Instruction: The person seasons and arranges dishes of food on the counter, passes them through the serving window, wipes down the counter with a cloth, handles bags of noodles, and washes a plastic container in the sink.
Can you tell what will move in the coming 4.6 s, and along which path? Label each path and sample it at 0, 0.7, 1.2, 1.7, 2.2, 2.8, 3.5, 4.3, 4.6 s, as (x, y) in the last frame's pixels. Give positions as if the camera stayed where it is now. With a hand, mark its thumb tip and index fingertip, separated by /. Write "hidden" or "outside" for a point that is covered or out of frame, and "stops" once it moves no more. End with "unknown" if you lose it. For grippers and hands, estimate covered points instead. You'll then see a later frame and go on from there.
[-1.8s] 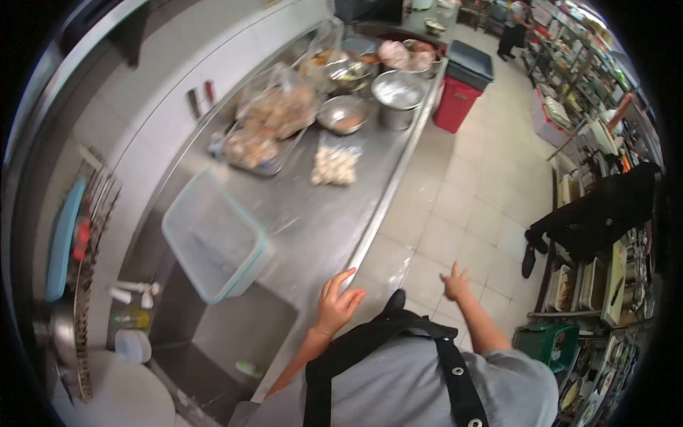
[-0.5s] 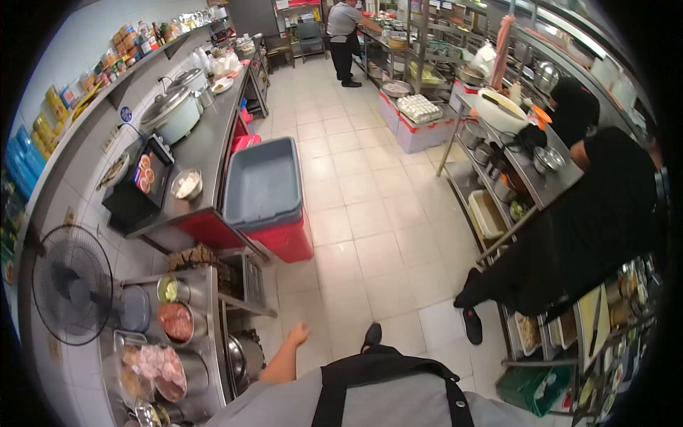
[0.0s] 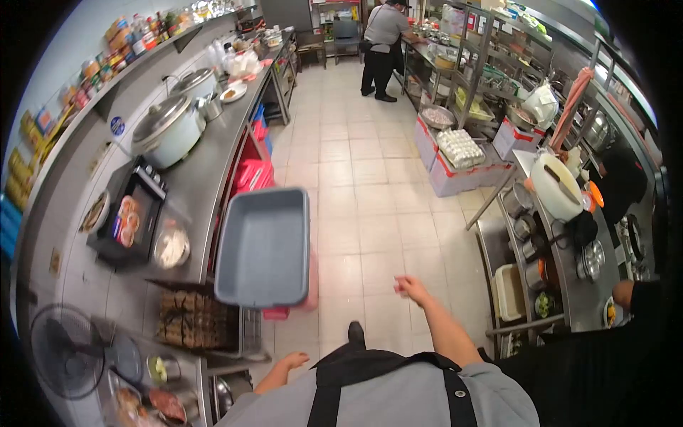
pink cleaning cloth: (265, 63) (265, 63) (265, 63) (265, 63) (265, 63) (268, 58) (304, 39) (279, 36) (280, 36)
left hand: (311, 357)/(309, 356) (355, 184)/(346, 188) (341, 135)/(338, 143) (327, 92)/(325, 97) (286, 56)/(280, 54) (274, 52)/(271, 51) (303, 35)/(302, 33) (279, 41)/(278, 43) (278, 40)/(278, 41)
right hand: (398, 280)/(396, 280) (410, 172)/(414, 179) (370, 128)/(377, 133) (356, 95)/(363, 99) (341, 77)/(342, 80) (339, 68)/(340, 69) (304, 36)/(300, 38) (281, 33)/(281, 33) (278, 34)/(276, 34)

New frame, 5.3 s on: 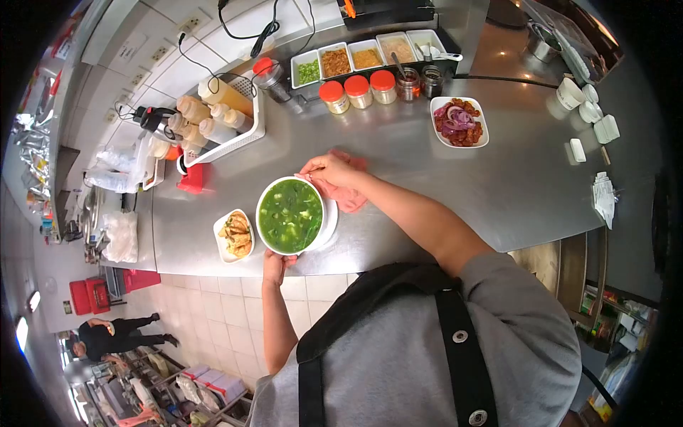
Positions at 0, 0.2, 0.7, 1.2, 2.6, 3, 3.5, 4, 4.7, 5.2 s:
pink cleaning cloth: (344, 188) (349, 189) (371, 208) (372, 216) (379, 206) (372, 213) (365, 221) (359, 220) (253, 252) (253, 252)
white bowl of green soup with saucer: (291, 216) (294, 214) (308, 200) (311, 195) (311, 195) (310, 194) (312, 190) (308, 192) (239, 217) (239, 217)
squeeze bottle of dark sauce: (237, 120) (237, 120) (237, 120) (237, 120) (237, 120) (237, 120) (237, 120) (237, 120) (225, 120) (180, 118)
left hand: (284, 247)/(288, 241) (292, 247)/(297, 241) (331, 228)/(335, 225) (296, 234)/(296, 229) (305, 224)/(303, 215) (306, 224)/(303, 213) (305, 226)/(291, 213) (305, 228)/(302, 225) (189, 281)/(195, 283) (184, 269)/(188, 264)
right hand: (308, 176)/(302, 174) (323, 179)/(316, 176) (347, 191)/(344, 184) (354, 201)/(353, 191) (347, 202)/(339, 196) (345, 195)/(340, 192) (359, 180)/(359, 172) (363, 202)/(356, 198) (219, 127)/(226, 103) (175, 130)/(176, 106)

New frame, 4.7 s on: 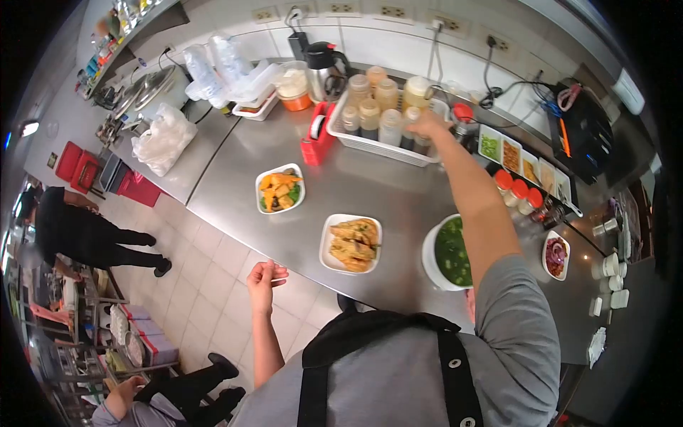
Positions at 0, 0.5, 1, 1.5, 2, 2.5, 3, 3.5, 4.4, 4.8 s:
squeeze bottle of dark sauce: (410, 128) (411, 95) (315, 165) (292, 171) (307, 174) (411, 93) (410, 122) stops
small squeeze bottle of brown sauce: hidden (414, 137) (414, 137) (414, 137) (414, 137) (414, 137) (419, 135) (422, 133) (296, 169) (379, 114)
left hand: (270, 261)/(277, 268) (247, 235)/(252, 232) (257, 213)/(262, 206) (249, 233)/(253, 226) (244, 228)/(249, 222) (234, 227)/(235, 219) (232, 231)/(233, 225) (220, 255)/(220, 247) (233, 243)/(235, 234) (263, 209)/(270, 207)
right hand: (408, 131)/(422, 115) (397, 99)/(415, 81) (318, 179)/(312, 153) (300, 182)/(287, 159) (309, 189)/(305, 163) (395, 89)/(424, 74) (401, 115)/(421, 97) (412, 139)/(431, 129) (305, 171)/(295, 157) (369, 119)/(386, 103)

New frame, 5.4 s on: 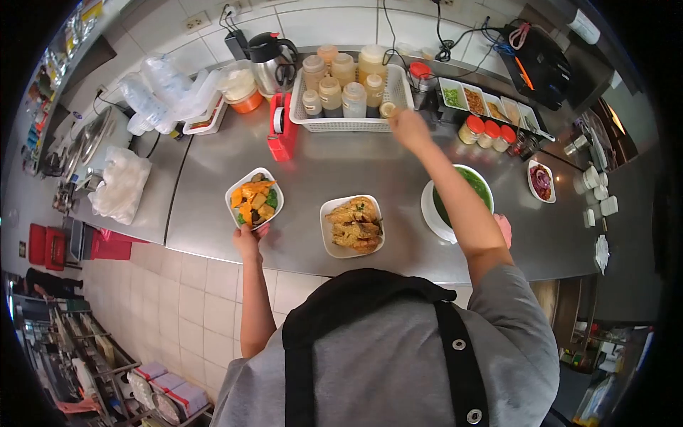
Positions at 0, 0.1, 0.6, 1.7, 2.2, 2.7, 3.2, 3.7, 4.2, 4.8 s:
pink cleaning cloth: (503, 230) (503, 230) (503, 230) (411, 242) (406, 247) (399, 242) (389, 239) (382, 225) (391, 222) (391, 222)
white square dish of fried shrimp: (352, 225) (352, 225) (352, 225) (352, 225) (332, 227) (334, 224) (336, 214) (337, 214) (341, 212) (530, 204)
white square dish of mixed vegetables: (254, 200) (250, 201) (261, 206) (260, 202) (260, 202) (260, 202) (260, 202) (260, 202) (261, 202) (269, 213)
left hand: (245, 224)/(249, 222) (243, 227)/(247, 224) (254, 228)/(259, 226) (287, 242)/(291, 238) (313, 250)/(311, 239) (312, 242)/(306, 230) (328, 241)/(317, 228) (288, 243)/(283, 236) (256, 222)/(263, 215) (263, 234)/(260, 229)
right hand: (390, 123)/(394, 118) (377, 168)/(377, 174) (414, 243)/(420, 247) (392, 217)/(396, 214) (362, 221)/(364, 219) (362, 198)/(364, 198) (362, 200)/(362, 192) (372, 220)/(374, 221) (368, 221)/(364, 222) (543, 234)/(535, 230)

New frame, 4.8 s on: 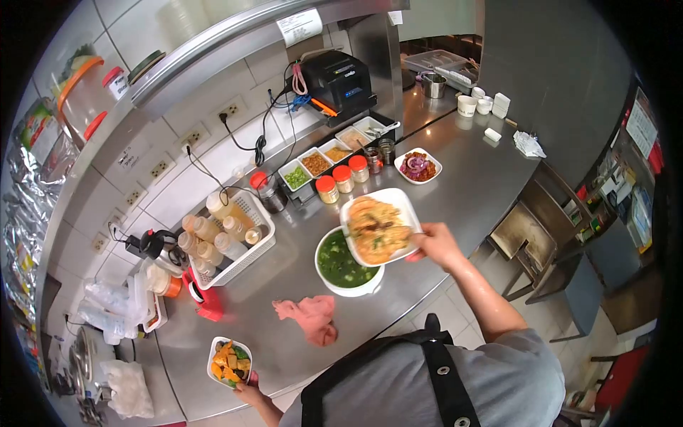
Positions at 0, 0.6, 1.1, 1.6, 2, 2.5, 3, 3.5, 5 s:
white bowl of green soup with saucer: (347, 260) (347, 260) (347, 260) (347, 260) (347, 260) (347, 260) (347, 260) (347, 260) (358, 250)
white square dish of fried shrimp: (380, 226) (480, 214) (480, 205) (469, 187) (471, 172) (456, 125) (453, 164) (452, 158) (452, 158)
white square dish of mixed vegetables: (229, 363) (361, 259) (434, 227) (443, 215) (448, 203) (448, 202) (447, 195) stops
left hand: (236, 379)/(234, 377) (364, 288)/(358, 283) (428, 248)/(421, 239) (446, 231)/(437, 226) (455, 217)/(443, 216) (455, 214)/(442, 216) (454, 205)/(441, 209) (341, 295)/(332, 296) (346, 281)/(340, 276)
right hand: (412, 235)/(407, 237) (498, 221)/(495, 225) (497, 214)/(492, 217) (488, 188)/(483, 191) (489, 169)/(483, 174) (472, 127)/(469, 130) (470, 161)/(467, 164) (380, 186)/(367, 196) (370, 211)/(358, 216)

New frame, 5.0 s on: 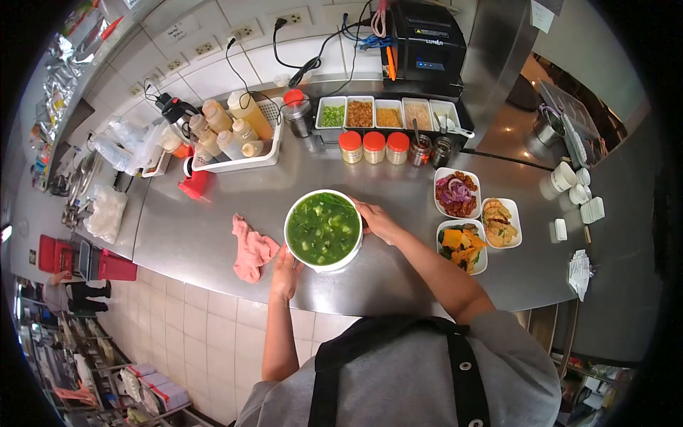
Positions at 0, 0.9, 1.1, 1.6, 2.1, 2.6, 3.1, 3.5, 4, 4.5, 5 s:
pink cleaning cloth: (252, 250) (253, 241) (235, 222) (270, 208) (225, 254) (225, 255) (227, 261) stops
white bowl of green soup with saucer: (323, 230) (325, 230) (325, 230) (325, 230) (325, 230) (325, 230) (325, 230) (325, 230) (328, 234) (356, 240) (465, 214)
small squeeze bottle of brown sauce: (253, 148) (253, 148) (249, 149) (253, 142) (283, 107) (333, 208) (374, 176) stops
left hand: (289, 249)/(292, 239) (262, 254)/(257, 240) (242, 227)/(237, 215) (280, 221)/(282, 210) (235, 265)/(229, 252) (239, 264)/(232, 250) (285, 241)/(287, 230) (286, 239)/(293, 229) (292, 246)/(296, 235) (311, 253)/(313, 239) (427, 215)/(425, 203)
right hand: (358, 204)/(348, 199) (272, 145)/(260, 140) (266, 151)/(252, 137) (259, 154)/(255, 136) (290, 122)/(279, 94) (347, 200)/(333, 202) (369, 187)/(377, 164) (367, 209)/(355, 210) (367, 219)/(357, 209) (405, 229)/(394, 212) (514, 213)/(504, 196)

